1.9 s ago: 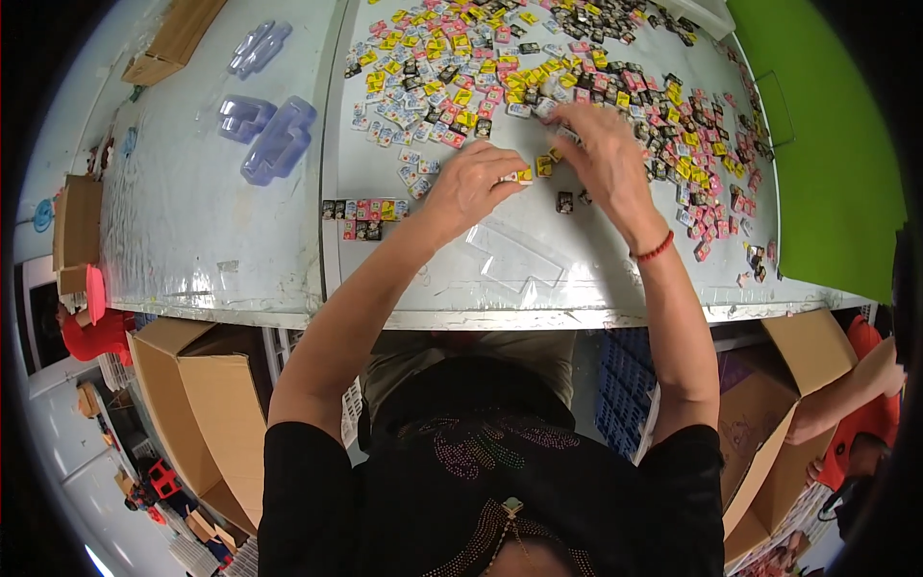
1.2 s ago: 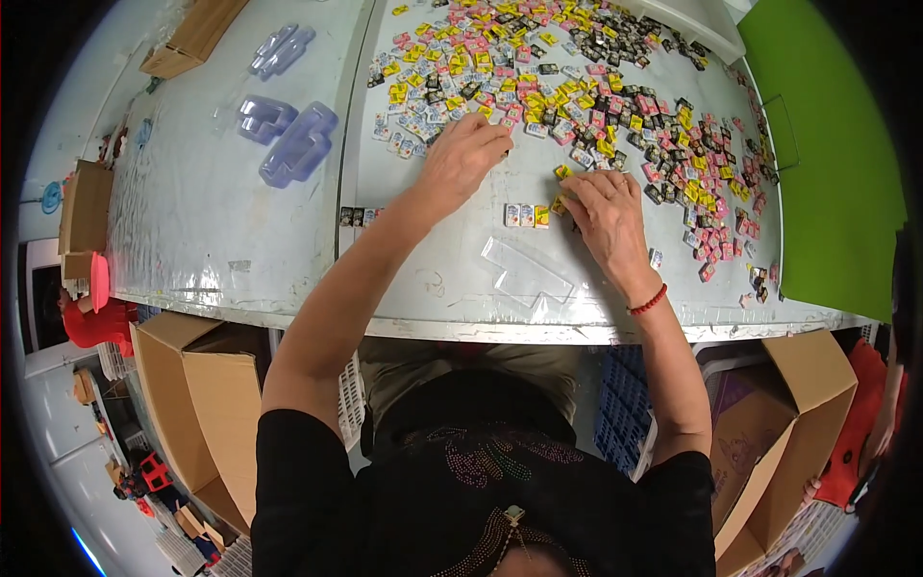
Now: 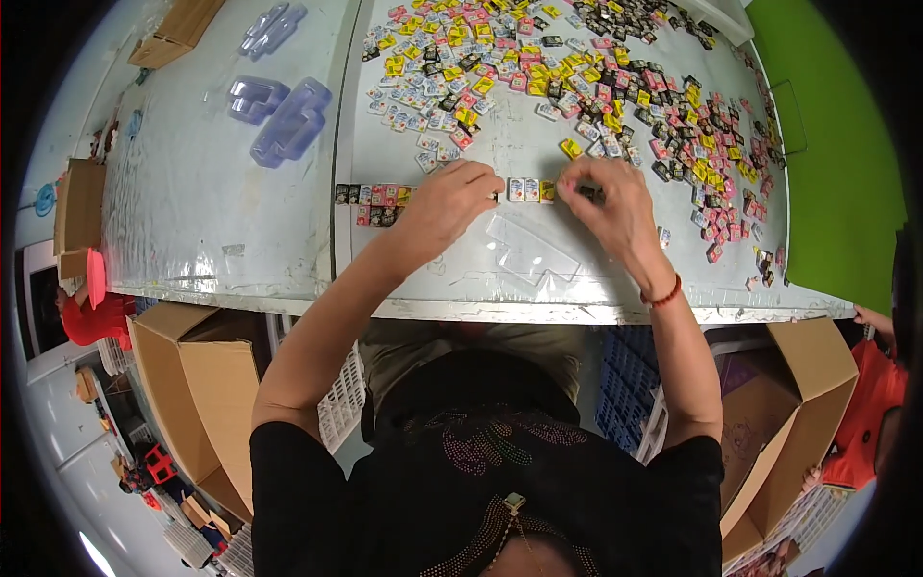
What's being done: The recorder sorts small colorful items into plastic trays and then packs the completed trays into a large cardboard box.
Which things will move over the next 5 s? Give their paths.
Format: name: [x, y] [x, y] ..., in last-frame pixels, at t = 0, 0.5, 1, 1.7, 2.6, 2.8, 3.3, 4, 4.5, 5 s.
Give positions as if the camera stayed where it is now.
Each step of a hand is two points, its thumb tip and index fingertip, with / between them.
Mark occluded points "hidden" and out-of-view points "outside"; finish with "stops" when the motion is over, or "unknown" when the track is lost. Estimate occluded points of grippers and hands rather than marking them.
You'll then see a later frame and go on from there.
row of small yellow, white, pink and black packets: [531, 189] [531, 189] [531, 189] [531, 189] [555, 190] [543, 188] [533, 186] [537, 183] [536, 252] [544, 248]
left hand: [491, 202]/[496, 186] [494, 183]/[491, 167] [469, 150]/[463, 134] [482, 178]/[486, 158] [562, 205]/[571, 182] [544, 204]/[554, 163] [496, 204]/[508, 166] [513, 197]/[522, 171] [511, 266]/[520, 245] [518, 264]/[520, 247]
right hand: [565, 186]/[569, 177] [576, 209]/[582, 193] [604, 185]/[604, 174] [559, 168]/[564, 156] [588, 217]/[590, 200] [585, 207]/[588, 189] [578, 207]/[581, 176] [560, 198]/[557, 169] [563, 264]/[559, 239] [573, 260]/[579, 242]

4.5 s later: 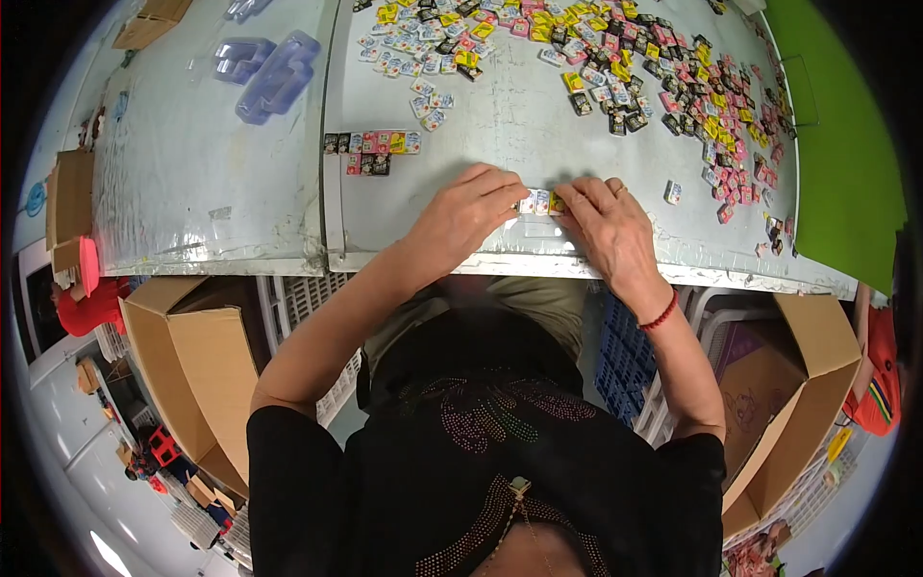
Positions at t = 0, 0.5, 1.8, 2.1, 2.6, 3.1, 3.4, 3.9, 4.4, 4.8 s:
clear plastic tray: [537, 216] [537, 216] [566, 210] [569, 208] [553, 213] [533, 201] stops
row of small yellow, white, pink and black packets: [539, 202] [549, 199] [569, 193] [576, 187] [561, 197] [534, 190] stops
trio of small black, yellow and white packets: hidden hidden hidden hidden hidden hidden [557, 122] [567, 81] [576, 80] [528, 175]
left hand: [513, 216]/[523, 193] [520, 215]/[523, 196] [551, 235]/[569, 176] [554, 248]/[577, 191] [527, 256]/[563, 193] [577, 118]/[580, 97] [559, 133]/[563, 115] [565, 96]/[558, 82] [571, 92]/[569, 75] [518, 186]/[517, 166]
right hand: [568, 216]/[565, 189] [579, 212]/[585, 193] [552, 245]/[583, 180] [558, 251]/[606, 185] [543, 272]/[587, 205] [610, 131]/[622, 110] [612, 134]/[622, 117] [595, 96]/[604, 89] [594, 96]/[602, 92] [574, 199]/[580, 181]

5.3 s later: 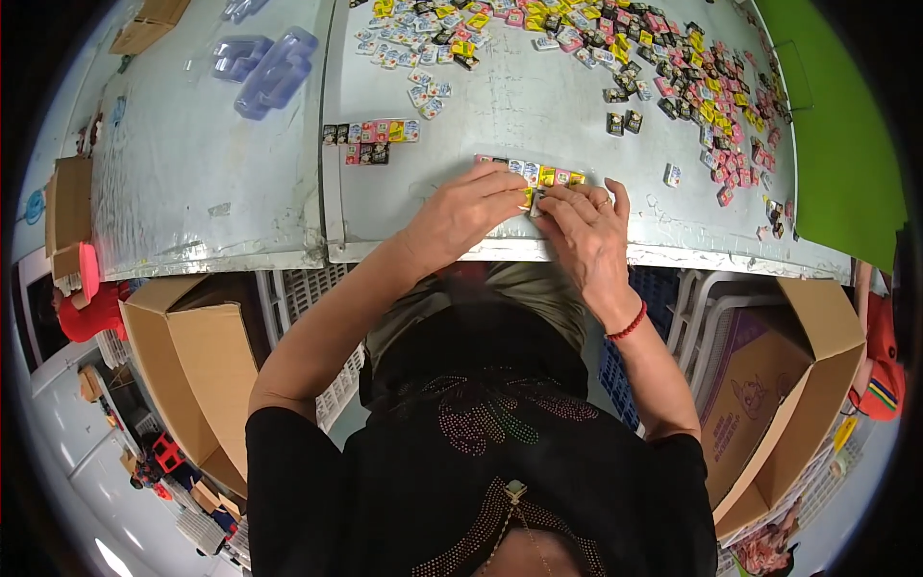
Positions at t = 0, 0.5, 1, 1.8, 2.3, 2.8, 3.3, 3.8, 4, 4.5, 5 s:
clear plastic tray: [531, 182] [531, 182] [531, 182] [514, 168] [377, 138] stops
clear plastic tray: hidden hidden hidden hidden hidden hidden hidden [275, 71] [233, 73] [534, 188] [545, 188]
row of small yellow, white, pink and black packets: [531, 170] [531, 170] [531, 170] [515, 158] [375, 130] stops
trio of small black, yellow and white packets: [529, 199] [534, 196] [529, 196] [516, 187] [377, 154] [367, 154] stops
left hand: [512, 214]/[518, 200] [515, 212]/[524, 200] [490, 205]/[494, 176] [443, 158]/[443, 135] [324, 143]/[323, 129] [309, 79]/[298, 66] [278, 89]/[272, 91] [266, 80]/[265, 77] [230, 78]/[230, 77] [519, 220]/[537, 206] [575, 116]/[589, 98]
right hand: [545, 219]/[547, 202] [551, 220]/[550, 202] [594, 205]/[602, 177] [586, 174]/[586, 150] [440, 128]/[444, 108] [468, 100]/[476, 60] [460, 109]/[475, 71] [468, 112]/[481, 75] [606, 124]/[639, 94] [613, 116]/[656, 100] [639, 142]/[643, 123]

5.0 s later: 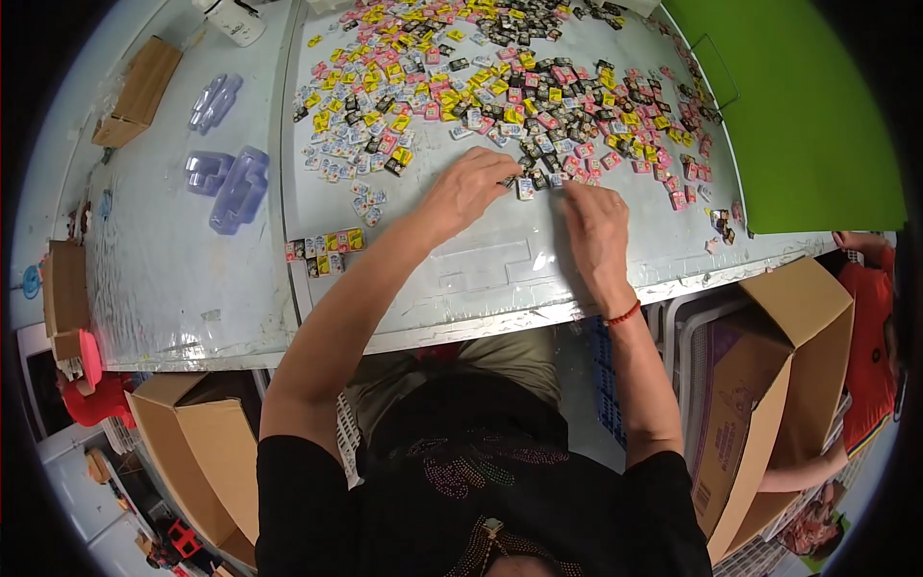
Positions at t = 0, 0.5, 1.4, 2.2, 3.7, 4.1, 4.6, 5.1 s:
row of small black, white and pink packets: [524, 188] [526, 195] [533, 202] [538, 194] [592, 203] [553, 204] stops
left hand: [504, 191]/[513, 171] [515, 208]/[518, 182] [530, 216]/[539, 189] [542, 215]/[549, 177] [582, 210]/[600, 186] [530, 216]/[545, 174] [524, 217]/[535, 184] [532, 219]/[544, 190]
right hand: [569, 199]/[568, 180] [543, 206]/[545, 186] [578, 194]/[582, 175] [570, 177]/[574, 167] [606, 219]/[620, 206] [593, 234]/[606, 204] [582, 231]/[588, 199] [572, 221]/[576, 195]

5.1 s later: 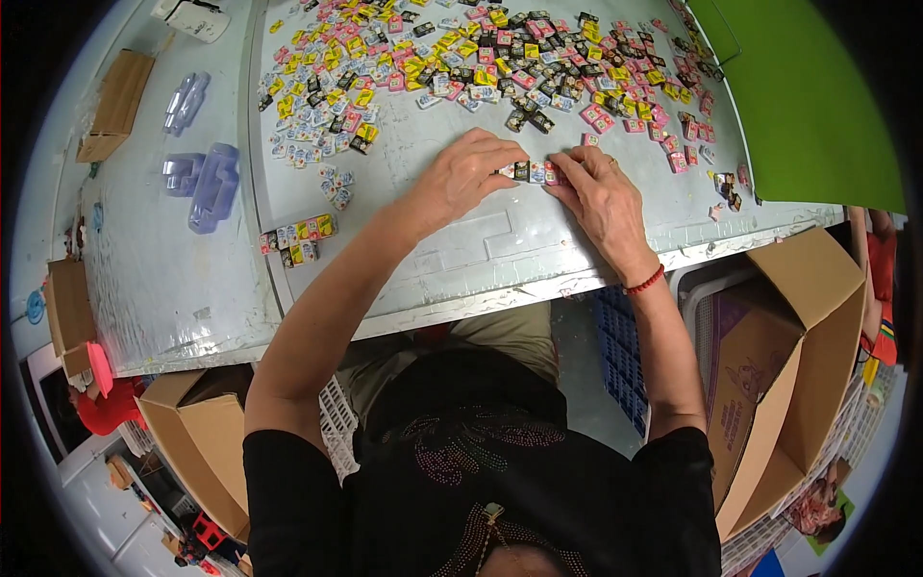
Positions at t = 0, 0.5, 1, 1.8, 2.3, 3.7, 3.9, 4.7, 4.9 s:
row of small black, white and pink packets: [534, 172] [514, 176] [461, 238] [457, 236] [459, 235] [441, 236] [440, 237] stops
left hand: [510, 187]/[522, 155] [488, 191]/[499, 163] [437, 251]/[441, 224] [425, 254]/[419, 230] [421, 251]/[414, 238] [421, 252]/[423, 236] stops
right hand: [556, 187]/[558, 158] [540, 189]/[540, 162] [489, 230]/[483, 206] [501, 231]/[496, 201] [511, 233]/[513, 207] [465, 228]/[467, 219] [460, 230]/[465, 224] [453, 244]/[452, 231] [457, 240]/[451, 225]

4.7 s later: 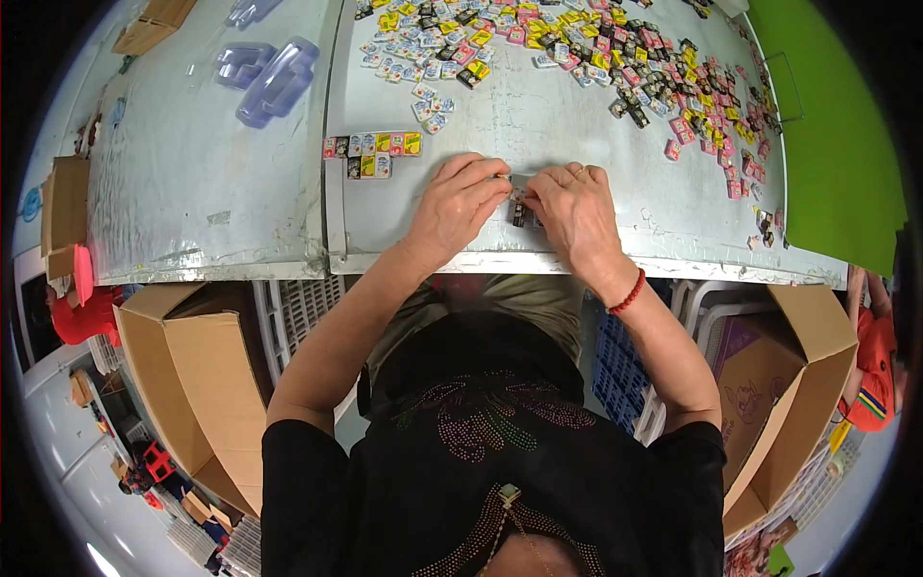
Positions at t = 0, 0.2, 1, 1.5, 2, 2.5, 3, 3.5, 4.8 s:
row of small black, white and pink packets: [518, 192] [517, 190] [516, 186] [521, 183] [544, 193] [537, 193] [546, 195] [555, 193] [537, 192]
left hand: [501, 197]/[504, 186] [504, 201]/[505, 185] [500, 194]/[503, 171] [509, 188]/[514, 159] [519, 199]/[528, 182] [525, 200]/[528, 185] [531, 203]/[534, 184] [527, 205]/[538, 192] [527, 206]/[543, 171]
right hand: [529, 202]/[533, 189] [535, 198]/[535, 182] [527, 198]/[531, 182] [531, 198]/[534, 180] [559, 183]/[563, 173] [545, 191]/[549, 183] [585, 190]/[589, 181] [555, 228]/[568, 212] [552, 196]/[554, 183]

